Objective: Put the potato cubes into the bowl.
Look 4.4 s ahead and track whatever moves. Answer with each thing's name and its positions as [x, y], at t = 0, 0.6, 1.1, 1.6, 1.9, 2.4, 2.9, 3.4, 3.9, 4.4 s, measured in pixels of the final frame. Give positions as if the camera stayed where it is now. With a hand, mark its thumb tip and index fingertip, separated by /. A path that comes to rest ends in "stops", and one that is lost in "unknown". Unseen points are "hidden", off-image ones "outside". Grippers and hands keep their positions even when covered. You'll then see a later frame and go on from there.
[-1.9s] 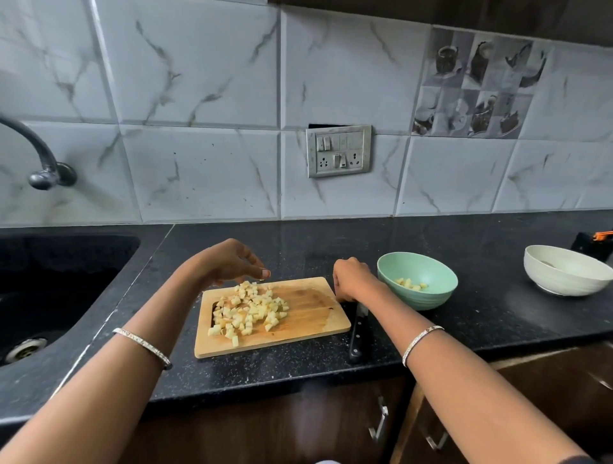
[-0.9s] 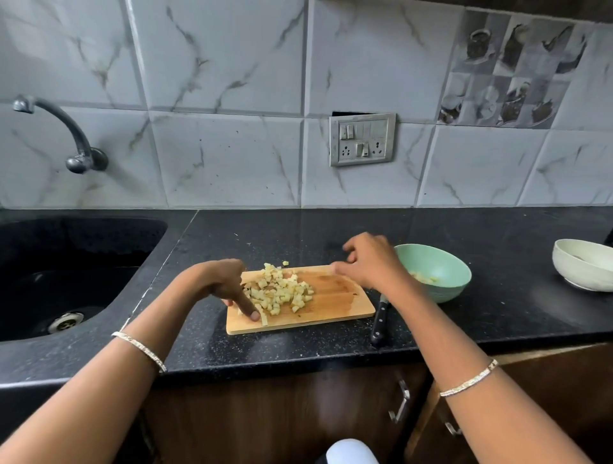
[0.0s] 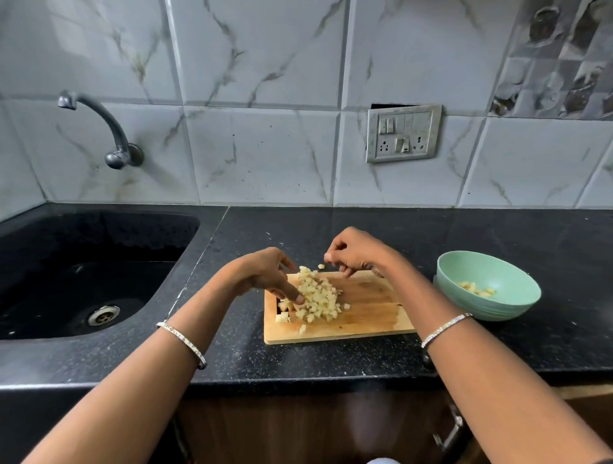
diced potato cubes: [315, 298] [313, 300] [313, 300] [313, 300] [313, 300] [318, 305] [314, 301] [311, 296] [322, 282] [333, 276]
left hand: [300, 299]/[296, 271] [299, 296]/[286, 270] [288, 265]/[294, 269] [275, 274]/[293, 269] [301, 299]/[291, 271] [305, 325]/[295, 291] [302, 327]/[293, 287] [311, 321]/[303, 287] [313, 310]/[310, 297] [328, 297]/[326, 288]
right hand: [326, 259]/[329, 262] [304, 269]/[305, 269] [296, 264]/[300, 269] [300, 274]/[302, 275] [319, 264]/[317, 274] [308, 274]/[315, 281] [321, 331]/[327, 283] [317, 318]/[315, 285] [323, 306]/[325, 289] [334, 297]/[333, 285]

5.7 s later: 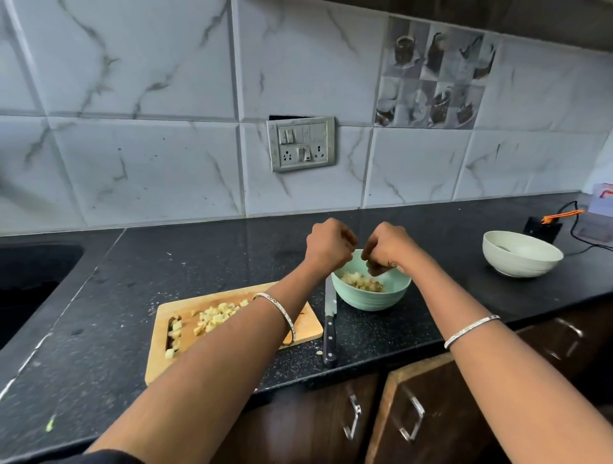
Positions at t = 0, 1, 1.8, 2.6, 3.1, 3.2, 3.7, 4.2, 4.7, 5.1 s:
diced potato cubes: [361, 281] [208, 321] [238, 325] [241, 308] [245, 294] [249, 286] [351, 250] [366, 280] stops
left hand: [344, 255]/[356, 247] [139, 345]/[148, 321] [217, 349]/[204, 304] [237, 333]/[234, 317] [237, 312]/[239, 307] [240, 304]/[242, 299] [341, 261]/[343, 257] [355, 259]/[359, 256] [359, 259]/[365, 243] [234, 279]/[239, 273]
right hand: [375, 265]/[366, 262] [176, 341]/[209, 294] [233, 316]/[244, 296] [237, 333]/[243, 302] [250, 317]/[248, 305] [251, 310]/[248, 299] [353, 268]/[345, 259] [383, 267]/[369, 269] [370, 263]/[378, 264] [278, 280]/[274, 281]

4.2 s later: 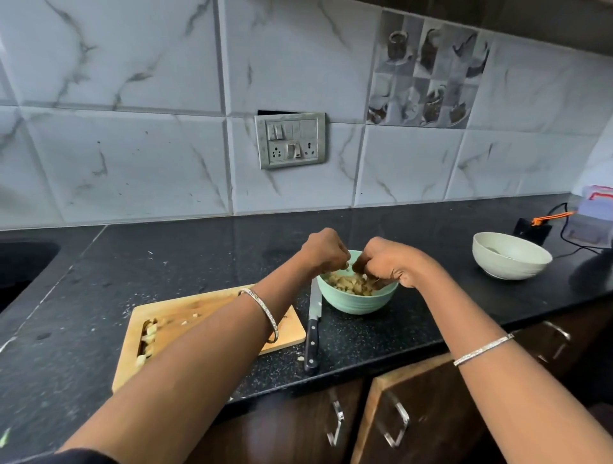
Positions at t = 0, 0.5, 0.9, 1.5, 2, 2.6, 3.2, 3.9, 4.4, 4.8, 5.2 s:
left hand: [341, 260]/[346, 257] [344, 261]/[350, 245] [213, 281]/[218, 274] [145, 341]/[147, 319] [129, 351]/[139, 318] [128, 349]/[142, 317] [128, 351]/[139, 320] [131, 352]/[142, 322] [130, 351]/[142, 322] [130, 350]/[141, 322] [130, 348]/[138, 319]
right hand: [370, 269]/[356, 270] [356, 264]/[364, 266] [258, 282]/[255, 283] [194, 313]/[199, 318] [139, 353]/[151, 321] [129, 346]/[148, 333] [140, 343]/[146, 329] [163, 319]/[168, 316] [148, 331]/[152, 322] [151, 322]/[163, 325] [156, 315]/[152, 315]

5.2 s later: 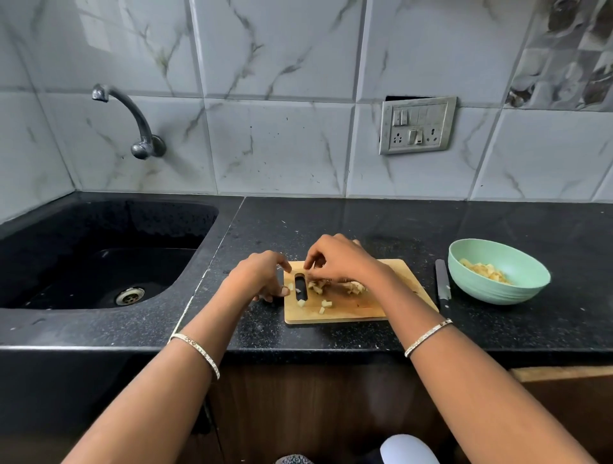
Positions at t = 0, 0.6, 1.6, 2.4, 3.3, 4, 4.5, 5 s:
diced potato cubes: [485, 271] [485, 271] [485, 271] [485, 271] [345, 285] [342, 284] [346, 280] [356, 268]
left hand: [288, 292]/[290, 271] [287, 292]/[288, 283] [305, 305]/[307, 296] [327, 290]/[315, 273] [340, 303]/[336, 284] [340, 299]/[335, 284] [338, 293]/[336, 287] [350, 277]/[352, 277]
right hand: [308, 269]/[304, 269] [307, 272]/[308, 277] [327, 283]/[329, 282] [330, 272]/[335, 287] [345, 303]/[346, 280] [339, 303]/[344, 281] [347, 296]/[346, 288] [359, 279]/[356, 276]

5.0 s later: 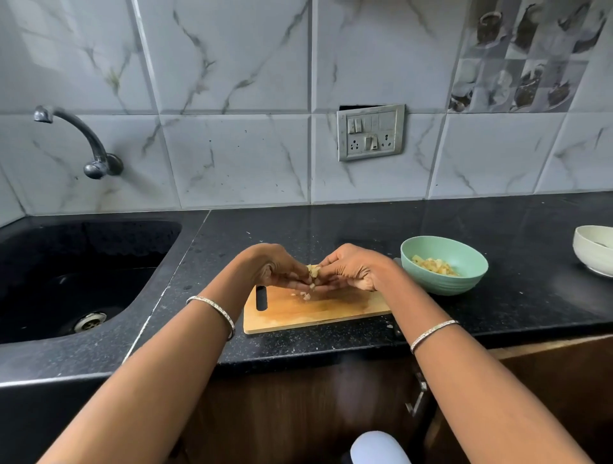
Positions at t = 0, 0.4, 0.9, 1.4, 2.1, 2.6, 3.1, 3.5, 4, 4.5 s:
diced potato cubes: [313, 273] [391, 242] [437, 262] stops
left hand: [308, 282]/[310, 282] [381, 245]/[384, 250] [429, 255]/[429, 249] [422, 238]/[430, 233] [271, 308]/[267, 292] [276, 317]/[267, 292] [274, 316]/[268, 295] [273, 317]/[267, 297] [274, 316]/[266, 299] [276, 287]/[270, 280]
right hand: [317, 283]/[314, 280] [394, 254]/[389, 251] [448, 251]/[444, 254] [458, 235]/[445, 240] [304, 288]/[289, 286] [336, 272]/[319, 276] [321, 310]/[307, 311] [331, 316]/[312, 313] [334, 309]/[328, 304] [439, 249]/[437, 251]

